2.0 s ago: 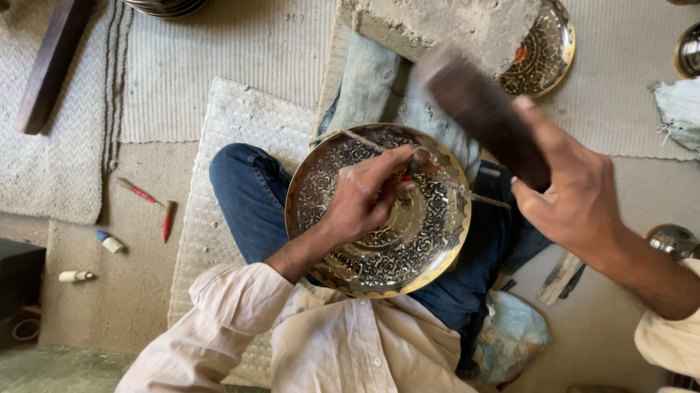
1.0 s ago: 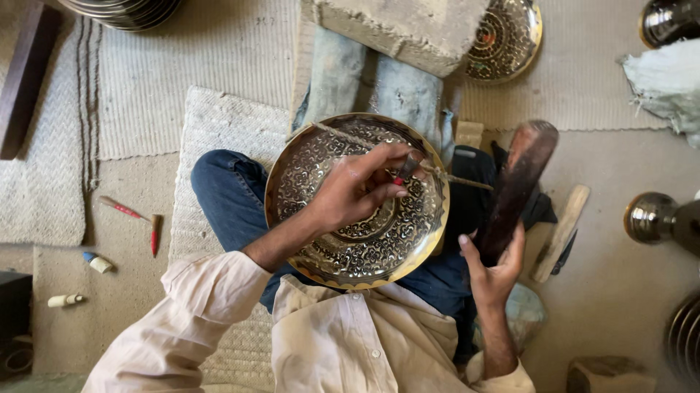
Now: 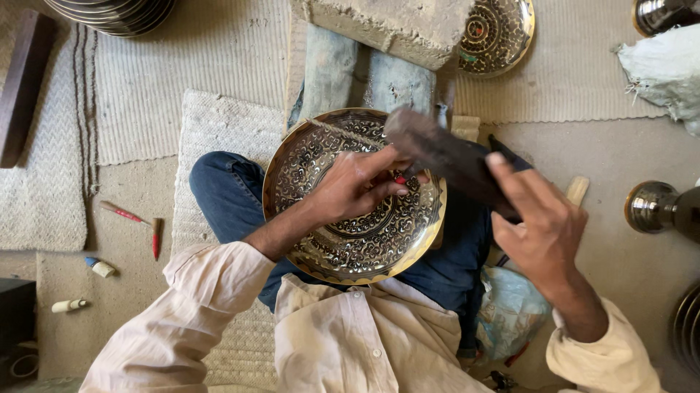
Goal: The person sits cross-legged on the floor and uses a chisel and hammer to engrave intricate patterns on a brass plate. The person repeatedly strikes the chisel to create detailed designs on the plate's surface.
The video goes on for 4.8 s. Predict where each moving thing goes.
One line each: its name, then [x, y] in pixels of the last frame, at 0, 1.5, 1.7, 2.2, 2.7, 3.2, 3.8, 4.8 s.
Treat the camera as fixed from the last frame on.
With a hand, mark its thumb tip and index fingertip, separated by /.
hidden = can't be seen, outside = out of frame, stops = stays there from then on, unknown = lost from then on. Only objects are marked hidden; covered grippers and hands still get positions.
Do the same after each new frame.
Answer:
dark wooden mallet stick: [465, 169] [496, 139] [480, 143] [466, 129] [482, 63] [431, 122] [451, 127] [414, 95]
small red-handled chisel: [407, 175] [408, 169] [391, 158] [348, 160] stops
left hand: [403, 190]/[414, 152] [403, 185]/[414, 147] [392, 174]/[399, 135] [358, 172]/[345, 140] [358, 171]/[351, 137] [358, 169]/[344, 138] [355, 169]/[345, 136] [355, 171]/[339, 141]
right hand: [493, 207]/[516, 148] [494, 201]/[496, 138] [473, 201]/[509, 137] [467, 181]/[501, 118] [465, 144]/[504, 60] [459, 146]/[420, 90] [462, 136]/[423, 87] [455, 125]/[411, 64]

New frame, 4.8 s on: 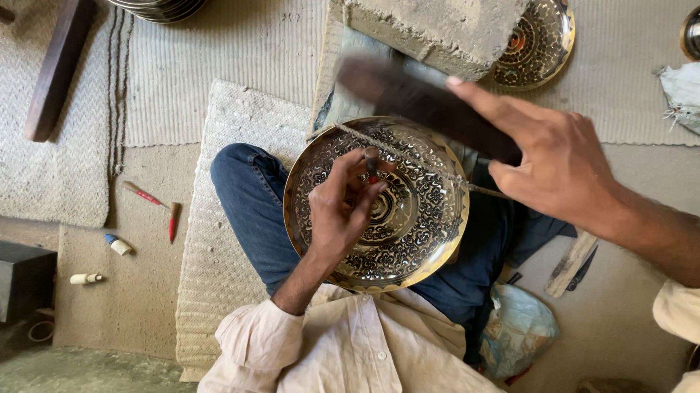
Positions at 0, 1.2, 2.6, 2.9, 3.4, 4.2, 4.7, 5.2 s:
dark wooden mallet stick: [454, 117] [459, 134] [466, 138] [437, 118] [448, 130] [460, 139] [500, 162] [487, 224]
small red-handled chisel: [373, 174] [367, 173] [364, 174] [360, 175] [363, 175] [359, 177] [338, 220] [307, 220]
left hand: [381, 184]/[369, 152] [376, 185]/[360, 155] [374, 184]/[355, 159] [370, 183]/[354, 156] [371, 186]/[353, 157] [370, 186]/[351, 159] [352, 226]/[333, 207] [323, 203]/[312, 203]
right hand: [491, 151]/[457, 87] [495, 149]/[430, 110] [479, 150]/[427, 106] [476, 149]/[427, 90] [490, 148]/[418, 110] [488, 151]/[418, 107] [473, 199]/[519, 141] [445, 246]/[479, 214]

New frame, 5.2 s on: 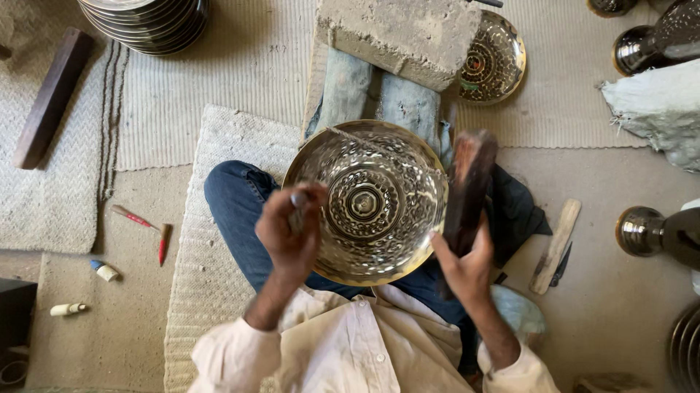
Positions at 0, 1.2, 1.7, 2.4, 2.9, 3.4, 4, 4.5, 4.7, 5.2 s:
dark wooden mallet stick: [464, 207] [461, 225] [502, 250] [471, 218] [496, 240] [519, 262] [562, 277] [454, 245] [453, 243] [476, 233]
small red-handled chisel: [300, 207] [322, 205] [364, 200] [336, 203] [375, 215] [381, 226] stops
left hand: [313, 193]/[303, 189] [328, 210]/[327, 195] [364, 216]/[373, 183] [336, 205]/[336, 187] [373, 228]/[392, 193] [375, 237]/[405, 214] stops
right hand: [429, 232]/[456, 200] [428, 250]/[455, 217] [450, 255]/[465, 250] [429, 247]/[447, 230] [450, 268]/[472, 257] [474, 273]/[506, 267] [499, 273]/[564, 261] [465, 271]/[484, 236] [466, 268]/[482, 229] [465, 268]/[475, 221]

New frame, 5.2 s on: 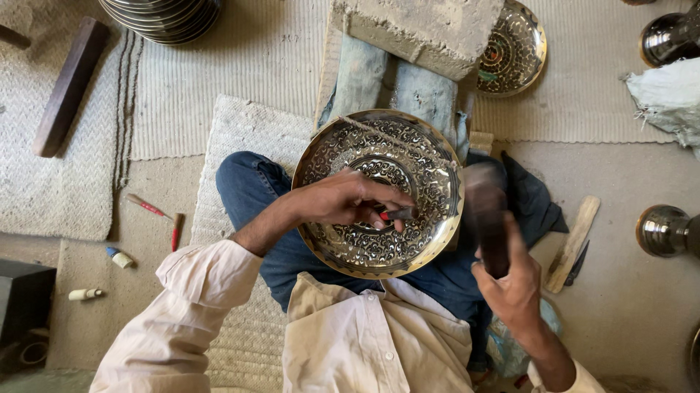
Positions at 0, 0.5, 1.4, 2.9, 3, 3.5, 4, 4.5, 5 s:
dark wooden mallet stick: [490, 227] [470, 231] [463, 220] [485, 179] [472, 160] [485, 176] [475, 155] [488, 180] [478, 152]
small red-handled chisel: [393, 215] [393, 216] [394, 207] [397, 194] [403, 190] stops
left hand: [384, 229]/[418, 205] [384, 230]/[417, 204] [388, 216]/[417, 193] [404, 201]/[404, 174] [403, 201]/[403, 172] [403, 205]/[407, 178] [405, 204]/[408, 173] [404, 203]/[412, 174] [403, 201]/[408, 169]
right hand: [478, 263]/[490, 214] [487, 262]/[500, 212] [483, 252]/[495, 211] [499, 195]/[485, 153] [495, 193]/[488, 136] [502, 194]/[470, 139] [497, 196]/[483, 130] [503, 193]/[476, 135] [501, 188]/[498, 124]

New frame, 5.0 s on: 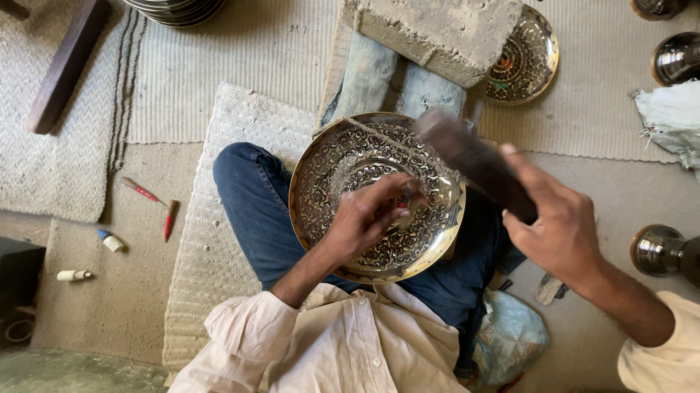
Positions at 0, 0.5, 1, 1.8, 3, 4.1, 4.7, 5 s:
dark wooden mallet stick: [483, 169] [493, 188] [476, 200] [482, 204] [540, 174] [487, 202] stops
small red-handled chisel: [404, 200] [406, 205] [406, 208] [406, 208] [407, 205] [404, 212] stops
left hand: [402, 210]/[411, 179] [401, 219]/[410, 187] [402, 216]/[415, 188] [397, 220]/[416, 188] [405, 219]/[414, 189] [403, 224]/[415, 196] stops
right hand: [502, 207]/[507, 145] [519, 199]/[515, 154] [496, 226]/[491, 168] [501, 227]/[499, 167] [512, 218]/[528, 165] [490, 239]/[505, 180] [495, 240]/[503, 182] [503, 241]/[493, 186]

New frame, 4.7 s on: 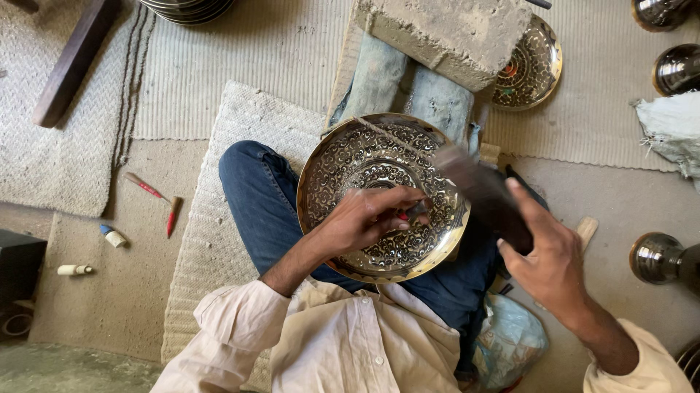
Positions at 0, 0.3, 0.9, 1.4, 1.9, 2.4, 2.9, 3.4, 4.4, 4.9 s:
dark wooden mallet stick: [492, 202] [496, 205] [538, 185] [519, 224] [574, 224] [484, 216] [476, 212] [499, 201] [469, 205] [468, 227]
left hand: [408, 224]/[425, 195] [407, 225]/[424, 195] [407, 218]/[417, 185] [398, 219]/[410, 184] [402, 222]/[422, 197] [404, 223]/[425, 197] [403, 226]/[422, 199] [403, 227]/[424, 200] [401, 220]/[418, 190] [398, 231]/[420, 203]
right hand: [501, 239]/[511, 181] [508, 240]/[500, 186] [506, 229]/[550, 172] [468, 236]/[514, 210] [511, 251]/[575, 230] [495, 254]/[497, 206] [494, 250]/[505, 191] [497, 250]/[501, 192] [494, 245]/[501, 193] [491, 250]/[506, 215]

